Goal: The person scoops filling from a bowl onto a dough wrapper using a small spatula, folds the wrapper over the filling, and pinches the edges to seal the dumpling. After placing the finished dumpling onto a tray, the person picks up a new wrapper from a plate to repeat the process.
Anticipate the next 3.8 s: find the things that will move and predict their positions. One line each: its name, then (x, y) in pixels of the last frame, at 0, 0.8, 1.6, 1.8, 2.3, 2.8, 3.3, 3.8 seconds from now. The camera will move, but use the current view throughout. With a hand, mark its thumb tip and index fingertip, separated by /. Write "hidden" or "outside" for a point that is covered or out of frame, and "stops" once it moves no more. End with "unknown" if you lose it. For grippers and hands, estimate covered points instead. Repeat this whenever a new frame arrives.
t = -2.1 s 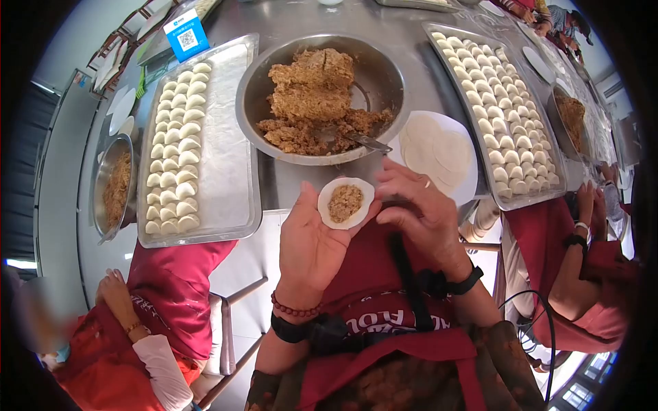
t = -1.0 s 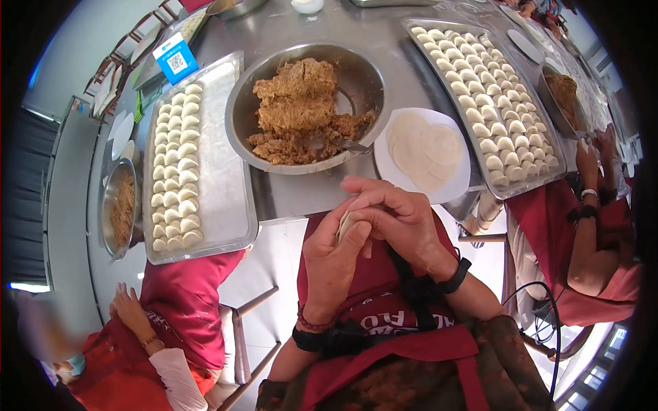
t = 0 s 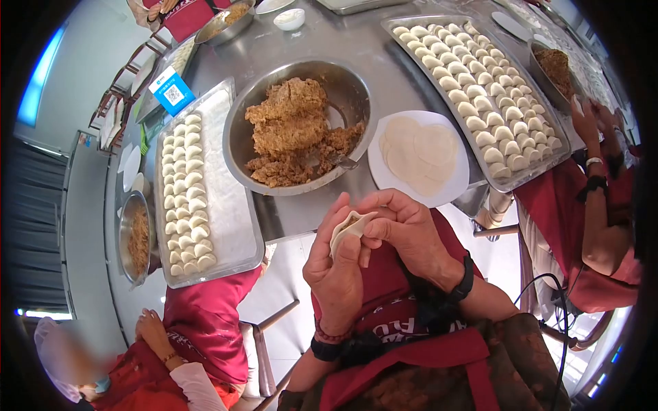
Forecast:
dumpling (round wrapper with filling): (350, 228) (358, 236) (368, 242) (370, 248) (362, 254) (361, 246) (358, 247) (366, 251)
left hand: (350, 236)/(342, 204) (369, 237)/(351, 204) (376, 242)/(370, 210) (346, 233)/(375, 219) (333, 231)/(376, 226) (324, 224)/(380, 218) (328, 224)/(380, 220) (334, 223)/(384, 222)
right hand: (368, 220)/(361, 213) (380, 224)/(368, 221) (380, 241)/(371, 237) (380, 234)/(373, 231) (375, 248)/(367, 241) (371, 240)/(368, 237) (372, 246)/(363, 238) (372, 247)/(361, 240)

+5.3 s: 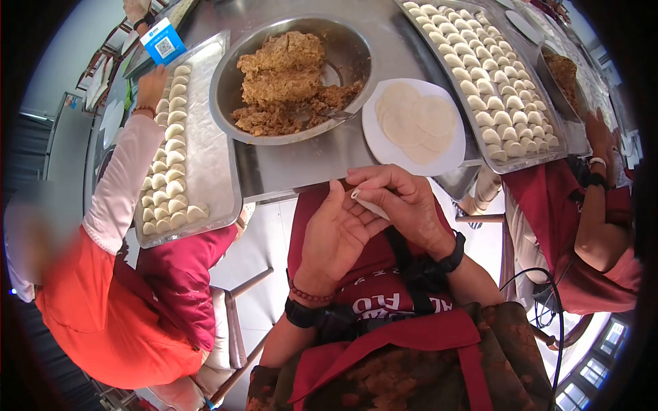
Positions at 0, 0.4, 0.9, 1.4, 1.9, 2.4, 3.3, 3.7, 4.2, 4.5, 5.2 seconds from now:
left hand: (331, 181)/(369, 177) (337, 185)/(367, 179) (342, 183)/(370, 184) (322, 179)/(368, 176) (321, 179)/(373, 178) (317, 183)/(366, 179) (347, 192)/(366, 182) (346, 192)/(370, 181) (337, 188)/(363, 170) (330, 188)/(356, 170) (320, 182)/(366, 180)
right hand: (365, 195)/(361, 186) (366, 196)/(360, 195) (361, 200)/(356, 180) (362, 199)/(352, 190) (361, 206)/(352, 201) (364, 203)/(357, 198) (367, 201)/(358, 193) (366, 204)/(355, 187) (368, 206)/(357, 169) (368, 203)/(355, 177) (367, 224)/(364, 219)

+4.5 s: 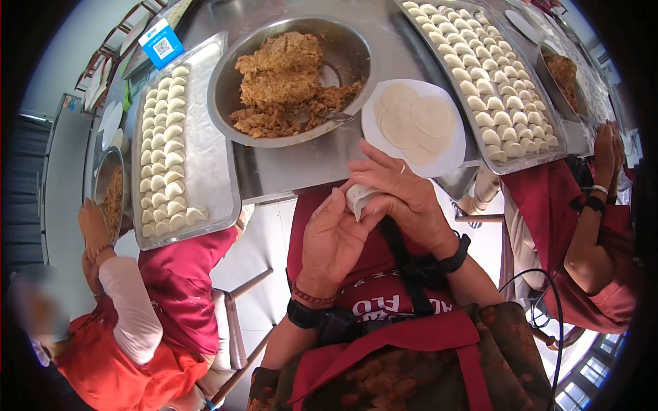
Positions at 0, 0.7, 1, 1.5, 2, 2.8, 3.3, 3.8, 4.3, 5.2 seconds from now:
dumpling (round wrapper with filling): (361, 197) (361, 208) (363, 218) (364, 207) (367, 200) (372, 197) (367, 189) (414, 65) (480, 11) (465, 14)
left hand: (329, 190)/(355, 173) (319, 185)/(365, 183) (316, 185)/(365, 185) (322, 190)/(362, 181) (321, 183)/(370, 169) (318, 173)/(384, 167) (313, 152)/(375, 153) (336, 140)/(344, 140) (325, 159)/(331, 154) (338, 140)/(346, 141)
right hand: (367, 206)/(354, 180) (366, 226)/(363, 221) (364, 234)/(352, 212) (371, 229)/(367, 176) (380, 205)/(374, 183) (390, 200)/(382, 194) (392, 181)/(382, 179) (433, 56)/(424, 53) (482, 10)/(482, 10) (448, 22)/(446, 25)

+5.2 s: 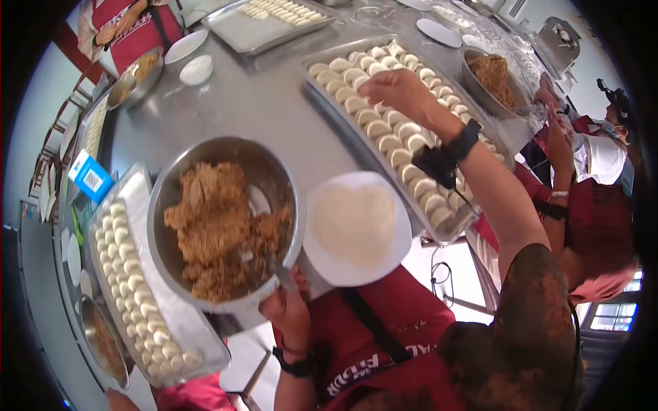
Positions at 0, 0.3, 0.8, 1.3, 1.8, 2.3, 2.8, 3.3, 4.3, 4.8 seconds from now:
round dough wrapper (second dumpling): (364, 215) (364, 215) (361, 221) (338, 279) (301, 326) (273, 333) (261, 334) (241, 328) (224, 325) (228, 325)
small metal spatula: (280, 271) (280, 271) (280, 271) (280, 271) (280, 271) (277, 271) (251, 270) (225, 284) (240, 335) (243, 343)
left hand: (287, 274)/(295, 269) (287, 285)/(292, 276) (307, 305)/(319, 296) (316, 316)/(334, 292) (281, 334)/(289, 305) (256, 336)/(263, 316) (240, 336)/(253, 318) (211, 332)/(226, 310) (186, 328)/(203, 303) (189, 330)/(211, 307)
right hand: (365, 92)/(362, 92) (355, 234)/(356, 214) (368, 231)/(369, 224) (363, 258)/(344, 259) (308, 320)/(306, 311) (283, 293)/(278, 272) (264, 277)/(257, 268) (227, 288)/(223, 282) (284, 352)/(269, 353) (285, 358)/(272, 358)

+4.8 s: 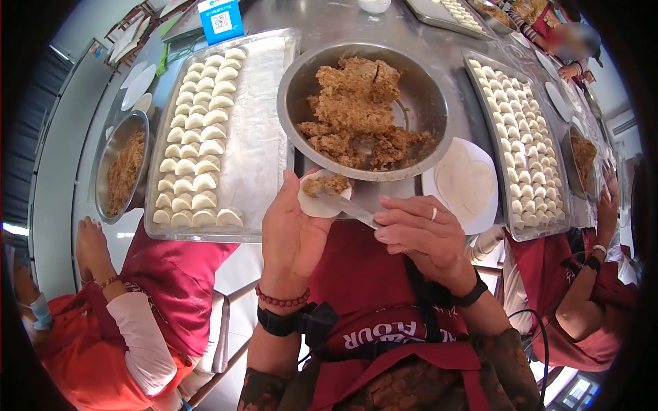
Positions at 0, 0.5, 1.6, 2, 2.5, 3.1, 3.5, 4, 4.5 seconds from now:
round dough wrapper (second dumpling): (324, 193) (329, 201) (345, 210) (341, 209) (366, 222) (387, 237) (392, 240) (380, 235) (384, 236)
small metal spatula: (353, 209) (361, 214) (367, 227) (412, 204) (417, 168) stops
left hand: (282, 173)/(325, 164) (287, 183)/(329, 173) (291, 192)/(347, 185) (291, 193)/(340, 184) (320, 201)/(367, 197) (342, 214)/(385, 208) (413, 246)/(403, 216) (383, 242)/(382, 212) (393, 243)/(384, 207)
right hand: (385, 246)/(384, 234) (387, 257)/(386, 244) (393, 266)/(393, 262) (430, 245)/(434, 234) (422, 178)/(428, 160) (405, 256)/(407, 243) (410, 238)/(407, 228) (403, 234)/(396, 210) (409, 228)/(395, 218)

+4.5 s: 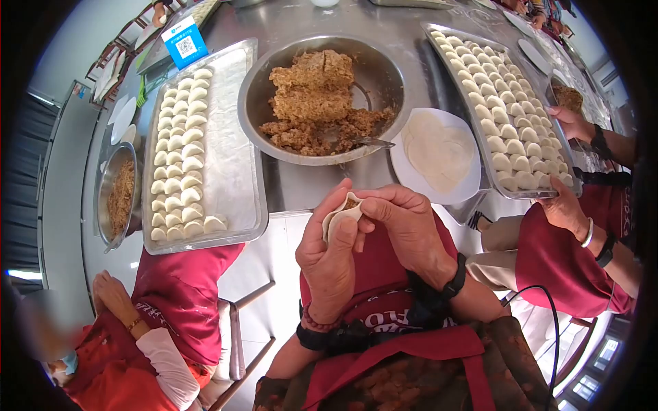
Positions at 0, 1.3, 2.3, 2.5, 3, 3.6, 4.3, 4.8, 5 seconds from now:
round dough wrapper (second dumpling): (343, 217) (343, 222) (348, 227) (343, 235) (350, 231) (357, 234) (366, 226) (376, 226) (373, 229)
left hand: (349, 221)/(342, 188) (346, 224)/(336, 190) (310, 211)/(353, 201) (313, 211)/(359, 209) (311, 206)/(361, 206) (324, 203)/(375, 205) (337, 210)/(368, 203) (356, 216)/(379, 213) (343, 205)/(378, 201)
right hand: (369, 204)/(354, 197) (355, 216)/(348, 211) (360, 222)/(354, 216) (360, 232)/(353, 223) (363, 228)/(355, 219) (366, 236)/(355, 220) (368, 230)/(365, 221) (369, 231)/(366, 202) (371, 229)/(366, 212)

